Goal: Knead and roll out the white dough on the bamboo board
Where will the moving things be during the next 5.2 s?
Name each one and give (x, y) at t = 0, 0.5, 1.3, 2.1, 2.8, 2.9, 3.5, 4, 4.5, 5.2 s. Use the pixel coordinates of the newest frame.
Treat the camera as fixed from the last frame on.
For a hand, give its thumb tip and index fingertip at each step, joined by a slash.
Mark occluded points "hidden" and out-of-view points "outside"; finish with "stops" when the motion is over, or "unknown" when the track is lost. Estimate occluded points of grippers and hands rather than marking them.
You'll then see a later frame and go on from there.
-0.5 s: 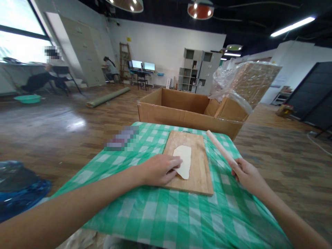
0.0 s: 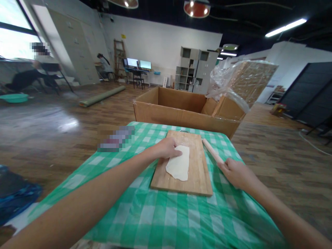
white dough sheet: (179, 163) (185, 165) (184, 164) (185, 163) (188, 159) (191, 151) (185, 162) (185, 166) (185, 158) (185, 171)
wooden rolling pin: (216, 156) (205, 148) stops
left hand: (181, 155)/(175, 154) (188, 150)/(186, 143) (189, 151)/(187, 157) (188, 153)/(185, 160) (183, 138)/(180, 148) (181, 134)/(183, 142) (184, 142)/(186, 147) (185, 141)/(186, 149) (184, 140)/(185, 149) (185, 143)/(191, 147)
right hand: (220, 163)/(226, 172) (199, 142)/(200, 149) (191, 143)/(195, 154) (190, 148)/(193, 154) (188, 145)/(188, 155) (192, 141)/(189, 149) (190, 141)/(188, 152) (190, 141)/(187, 155) (191, 141)/(190, 156) (190, 142)/(187, 154)

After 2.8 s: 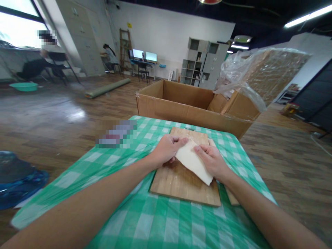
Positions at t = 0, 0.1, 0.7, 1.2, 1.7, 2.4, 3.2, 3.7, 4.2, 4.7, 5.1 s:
white dough sheet: (193, 161) (197, 152) (190, 164) (190, 169) (190, 160) (189, 175) (189, 179) (188, 178) (187, 176) (188, 170) (188, 165)
left hand: (188, 138)/(185, 149) (186, 134)/(188, 141) (190, 142)/(191, 147) (190, 141)/(191, 150) (190, 140)/(190, 149) (191, 143)/(196, 148) (194, 146)/(199, 151) (197, 148)/(197, 154) (195, 147)/(197, 153) (193, 145)/(195, 151) (190, 142)/(192, 148)
right hand: (195, 146)/(193, 156) (199, 142)/(194, 150) (197, 142)/(193, 154) (196, 142)/(193, 157) (198, 142)/(196, 158) (197, 143)/(192, 156) (195, 146)/(196, 158) (195, 146)/(197, 159) (195, 145)/(197, 159) (198, 143)/(196, 158) (199, 144)/(200, 161)

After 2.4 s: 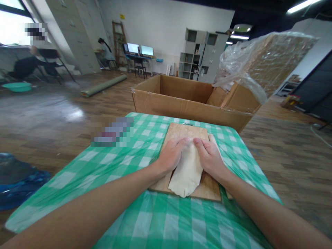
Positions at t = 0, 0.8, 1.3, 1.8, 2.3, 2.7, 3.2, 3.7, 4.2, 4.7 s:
white dough sheet: (188, 171) (188, 175) (188, 174) (187, 172) (187, 166) (187, 161) (187, 169) (189, 160) (189, 163) (189, 168)
left hand: (190, 139)/(195, 143) (193, 141)/(198, 146) (196, 143)/(196, 149) (194, 142)/(196, 148) (192, 140)/(194, 147) (188, 137)/(191, 144) (193, 140)/(194, 147) (190, 137)/(195, 144) (191, 139)/(194, 146) (193, 141)/(193, 150)
right hand: (196, 138)/(191, 151) (193, 141)/(195, 153) (193, 141)/(196, 154) (193, 141)/(196, 154) (197, 139)/(196, 154) (198, 139)/(199, 157) (194, 141)/(196, 155) (202, 136)/(200, 153) (200, 137)/(197, 152) (195, 138)/(194, 152)

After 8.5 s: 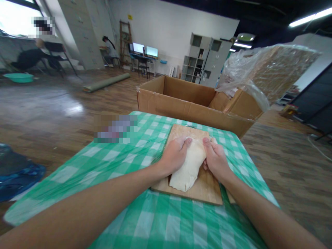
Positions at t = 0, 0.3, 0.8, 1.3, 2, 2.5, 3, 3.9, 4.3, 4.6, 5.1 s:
white dough sheet: (190, 165) (190, 172) (190, 167) (194, 164) (195, 161) (192, 156) (195, 152) (193, 155) (195, 156) (195, 158) (193, 174)
left hand: (191, 139)/(193, 147) (194, 141)/(196, 147) (189, 136)/(192, 144) (199, 143)/(195, 156) (196, 139)/(197, 148) (190, 135)/(192, 141) (191, 138)/(194, 147) (194, 138)/(195, 136) (195, 139)/(195, 143) (196, 140)/(197, 149) (196, 140)/(198, 149)
right hand: (204, 139)/(203, 156) (196, 141)/(193, 154) (191, 143)/(188, 149) (205, 137)/(200, 148) (197, 142)/(196, 145) (191, 144)/(188, 145) (204, 139)/(196, 140) (200, 137)/(193, 140) (207, 136)/(199, 145) unknown

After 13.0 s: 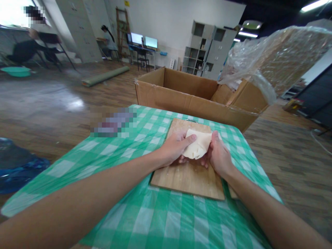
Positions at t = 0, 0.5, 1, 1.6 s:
right hand: (212, 132)/(200, 150) (205, 132)/(198, 143) (200, 133)/(197, 141) (200, 134)/(196, 146)

